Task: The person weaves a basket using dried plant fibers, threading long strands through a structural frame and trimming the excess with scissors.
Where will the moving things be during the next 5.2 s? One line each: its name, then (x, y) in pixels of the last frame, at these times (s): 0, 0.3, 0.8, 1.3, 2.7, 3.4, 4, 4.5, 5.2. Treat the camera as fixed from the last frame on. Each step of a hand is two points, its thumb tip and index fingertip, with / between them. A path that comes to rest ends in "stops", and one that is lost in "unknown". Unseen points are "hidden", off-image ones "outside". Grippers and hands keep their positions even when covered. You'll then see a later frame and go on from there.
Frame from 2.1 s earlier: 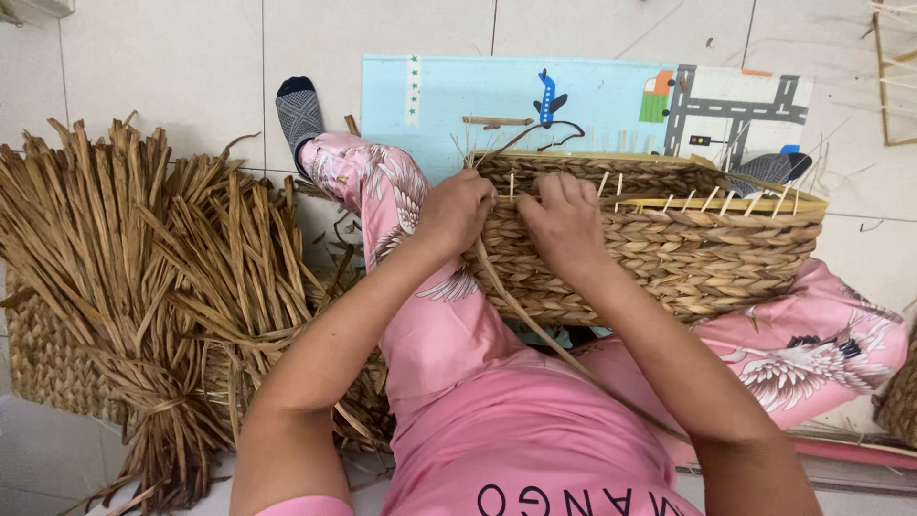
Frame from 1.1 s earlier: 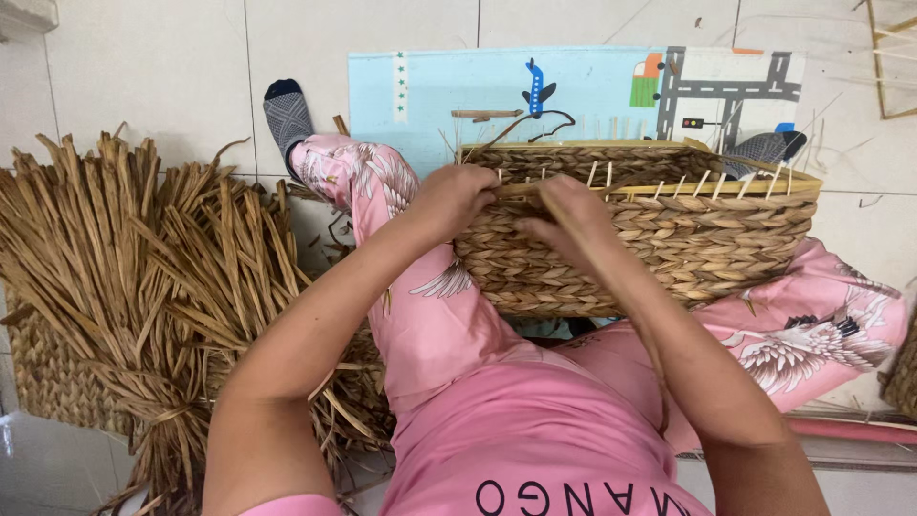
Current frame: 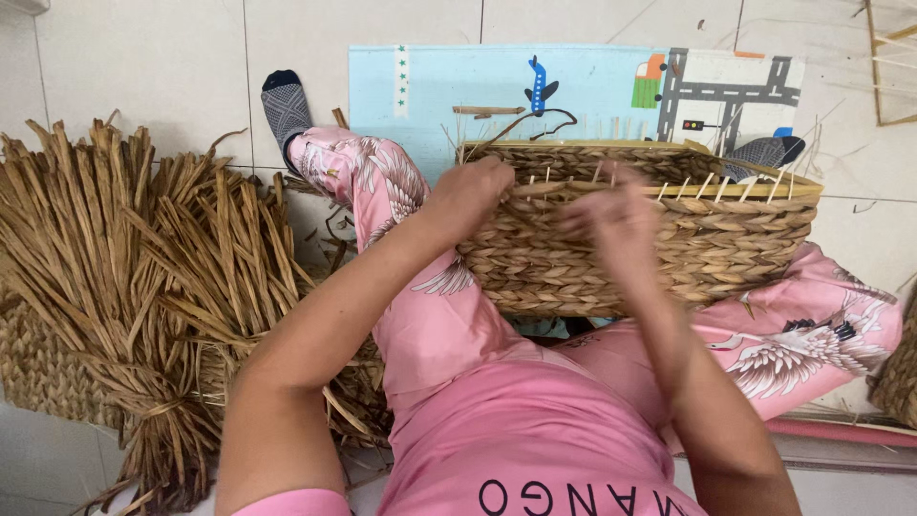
woven rectangular basket: (638, 236) (628, 235) (619, 225) (608, 231) (619, 226) (619, 226) (619, 226) (619, 226) (634, 222)
long dried fiber strand with dark tip: (616, 193) (650, 190) (639, 185) (631, 223) (645, 221) (653, 229) (634, 218) (634, 218) (689, 224)
long dried fiber strand: hidden hidden hidden hidden hidden (97, 305) (522, 227) (629, 260) (693, 267)
left hand: (493, 191)/(502, 185) (496, 192)/(493, 192) (498, 172)/(494, 165) (507, 170)/(504, 161) (259, 282)/(252, 282) (14, 313)/(20, 316) (422, 205)/(412, 180) (551, 234)/(544, 231) (494, 214)/(502, 205)
right hand: (592, 194)/(597, 163) (606, 198)/(616, 166) (620, 210)/(632, 189) (663, 262)/(669, 225) (655, 272)/(665, 222) (667, 222)/(670, 213) (648, 264)/(639, 255) (605, 274)/(607, 226) (558, 213)/(568, 209)

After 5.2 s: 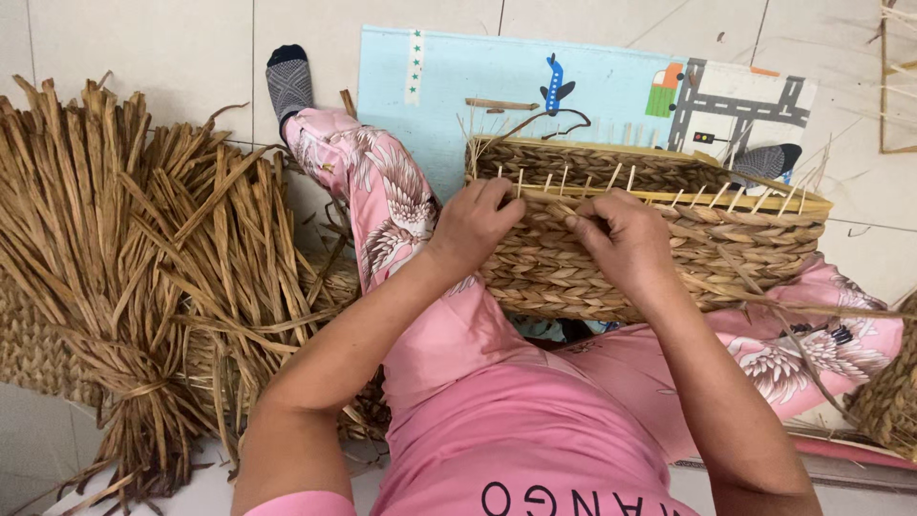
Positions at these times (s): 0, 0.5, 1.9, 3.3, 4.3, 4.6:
long dried fiber strand with dark tip: (702, 244) (690, 240) (695, 247) (643, 123) (709, 296) (713, 246)
long dried fiber strand: (702, 287) (690, 283) (693, 325) (717, 266) (588, 274) (581, 271)
left hand: (505, 215)/(514, 208) (499, 207)/(504, 197) (499, 218)/(515, 209) (526, 209)/(534, 197) (538, 187)/(542, 169) (541, 199)/(551, 193)
right hand: (571, 221)/(582, 217) (531, 227)/(524, 203) (538, 224)/(539, 227) (543, 203)/(540, 197) (595, 230)/(607, 230) (586, 238)/(595, 217)

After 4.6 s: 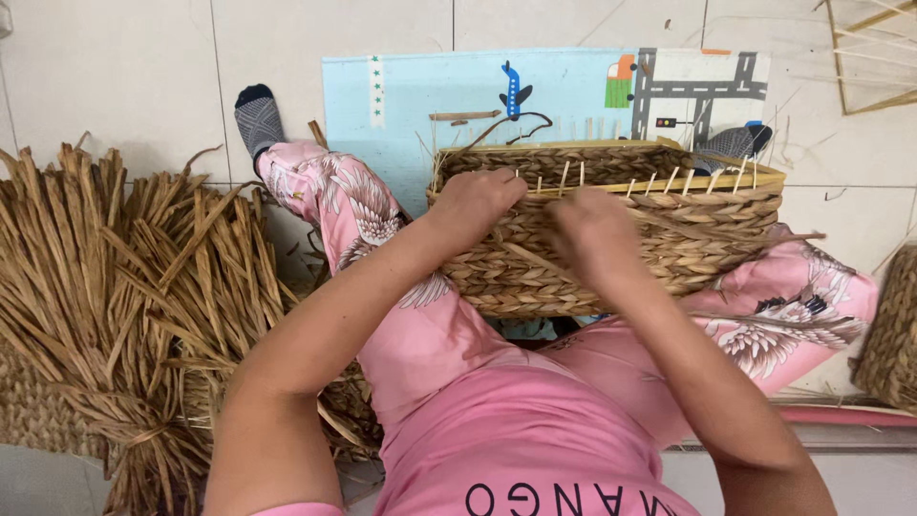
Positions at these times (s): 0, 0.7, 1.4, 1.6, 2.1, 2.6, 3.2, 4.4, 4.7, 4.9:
woven rectangular basket: (606, 234) (607, 237) (610, 235) (607, 237) (603, 234) (601, 234) (605, 233) (505, 252) (510, 248) (513, 253)
long dried fiber strand with dark tip: (673, 226) (689, 223) (712, 286) (689, 292) (573, 267) (576, 262) (723, 175) (591, 216) stops
long dried fiber strand: (552, 267) (734, 179) (683, 260) (697, 253) (695, 230) (714, 264) (546, 222) (478, 313) (498, 318) (496, 328)
left hand: (504, 202)/(513, 195) (517, 197)/(513, 192) (505, 221)/(516, 208) (517, 201)/(525, 188) (509, 196)/(512, 194) (517, 202)/(525, 191) (527, 200)/(521, 191) (425, 194)/(426, 197) (432, 194)/(431, 196) (442, 211)/(449, 202)
right hand: (551, 234)/(556, 213) (568, 176)/(562, 168) (523, 198)/(521, 203) (529, 236)/(525, 228) (565, 199)/(561, 196) (561, 234)/(574, 217) (543, 197)/(539, 174) (557, 220)/(569, 217) (574, 215)/(580, 212) (528, 226)/(537, 216)

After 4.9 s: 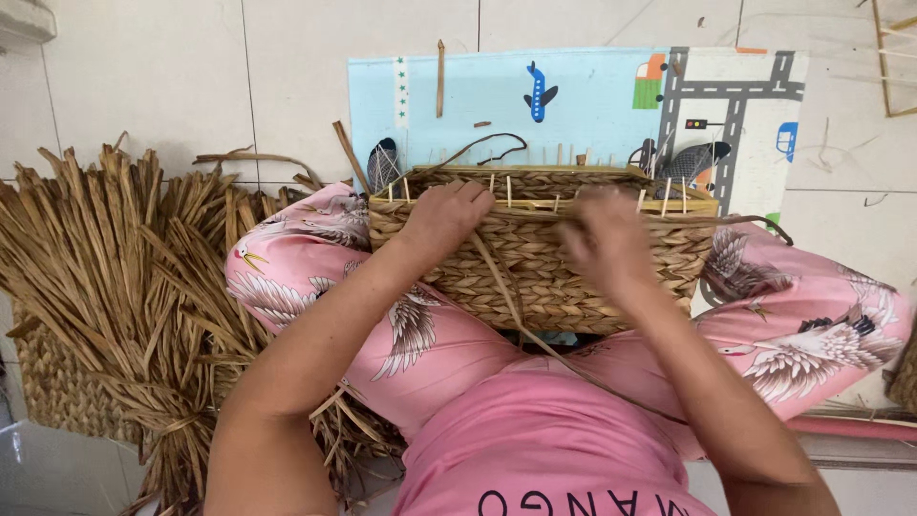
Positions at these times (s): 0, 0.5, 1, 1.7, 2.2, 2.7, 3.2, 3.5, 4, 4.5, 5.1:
long dried fiber strand with dark tip: (630, 218) (650, 222) (596, 230) (530, 239) (691, 211) (674, 182) (695, 219) (679, 279) (705, 276) (589, 292) (570, 254)
long dried fiber strand: (523, 330) (633, 190) (675, 229) (668, 283) (598, 235) (537, 193) (561, 275) (551, 259) (549, 212) hidden hidden
left hand: (470, 209)/(478, 200) (495, 212)/(492, 203) (483, 205)/(483, 200) (496, 196)/(487, 188) (508, 209)/(506, 201) (497, 206)/(497, 202) (512, 204)/(506, 205) (512, 193)/(526, 172) (524, 206)/(519, 199) (513, 204)/(521, 202) (511, 207)/(511, 203)
right hand: (560, 227)/(569, 217) (539, 197)/(532, 188) (507, 220)/(501, 220) (531, 226)/(541, 224) (547, 180)/(540, 179) (524, 216)/(519, 218) (554, 212)/(556, 211) (561, 220)/(566, 212) (570, 189)/(575, 170) (538, 219)/(551, 189) (525, 227)/(531, 228)

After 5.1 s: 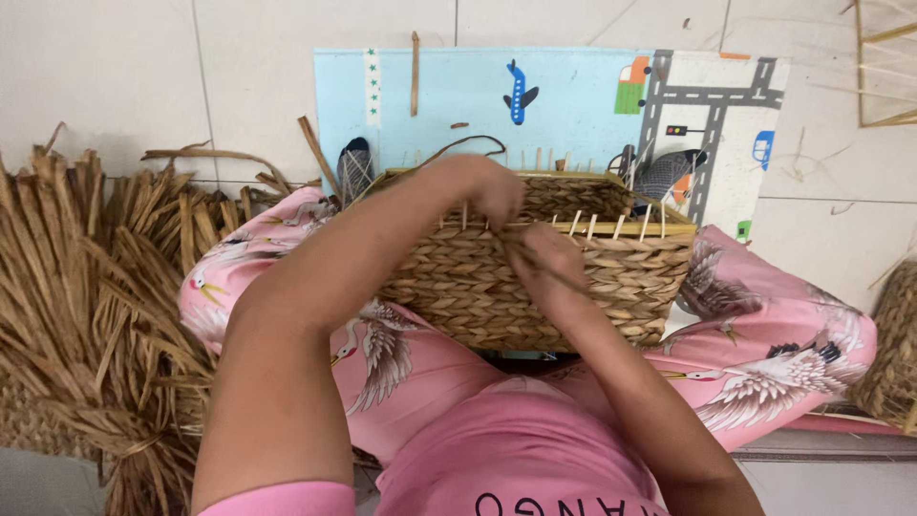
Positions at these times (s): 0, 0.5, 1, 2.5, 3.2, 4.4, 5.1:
woven rectangular basket: (519, 265) (520, 262) (516, 258) (520, 266) (513, 269) (509, 291) (509, 291)
long dried fiber strand with dark tip: (552, 272) (547, 268) (528, 279) (533, 281) (543, 292) (575, 383) (575, 383)
long dried fiber strand: hidden hidden hidden hidden (551, 219) (672, 295) (672, 295)
left hand: (492, 218)/(492, 212) (492, 222)/(487, 228) (483, 219)/(493, 221) (542, 248)/(536, 234) (510, 231)/(512, 217) (228, 276)/(217, 267) (210, 301)/(196, 298)
right hand: (506, 243)/(512, 245) (499, 250)/(504, 240) (504, 252)/(503, 228) (531, 282)/(534, 273) (534, 279)/(536, 271) (614, 289)/(615, 283) (764, 261)/(760, 248)

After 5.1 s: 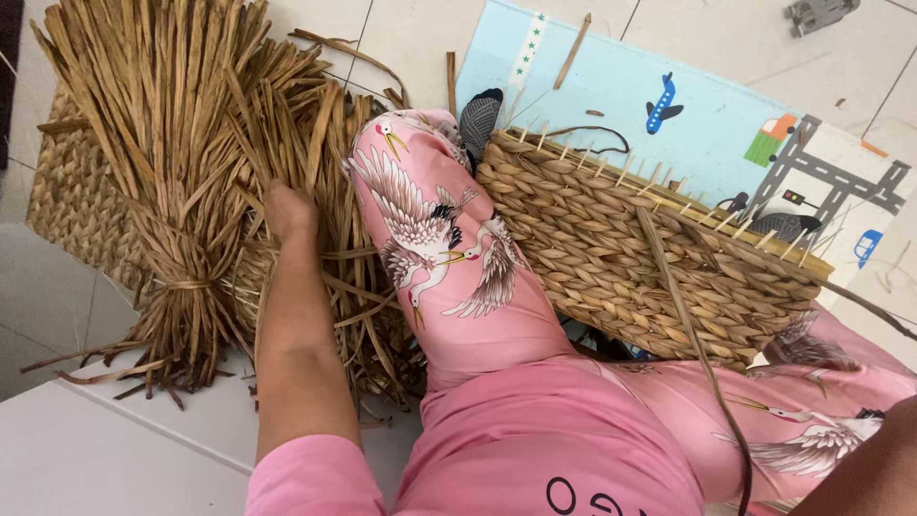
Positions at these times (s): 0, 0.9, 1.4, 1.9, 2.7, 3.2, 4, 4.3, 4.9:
woven rectangular basket: (645, 255) (645, 255) (645, 255) (645, 255) (620, 245) (616, 248) (609, 248) stops
long dried fiber strand: (802, 272) (802, 272) (802, 272) (802, 272) (802, 272) (852, 264) (832, 248) (843, 229) (862, 236)
long dried fiber strand: hidden (240, 170) (794, 197) (693, 251) (648, 213) (646, 218) (635, 210) (625, 206) (636, 217)
left hand: (298, 193)/(286, 186) (186, 45)/(174, 22) (557, 174)/(569, 139) (685, 252)/(686, 243) (610, 191)/(617, 187) (603, 198)/(603, 197) (597, 199)/(593, 196) (594, 200)/(597, 193) (594, 202)/(585, 198)
right hand: (887, 314)/(884, 302) (851, 270)/(846, 264) (715, 289)/(721, 244) (682, 270)/(697, 257) (656, 230)/(650, 206) (656, 247)/(638, 215) (646, 236)/(625, 209) (648, 230)/(637, 211) (673, 221)/(675, 215)

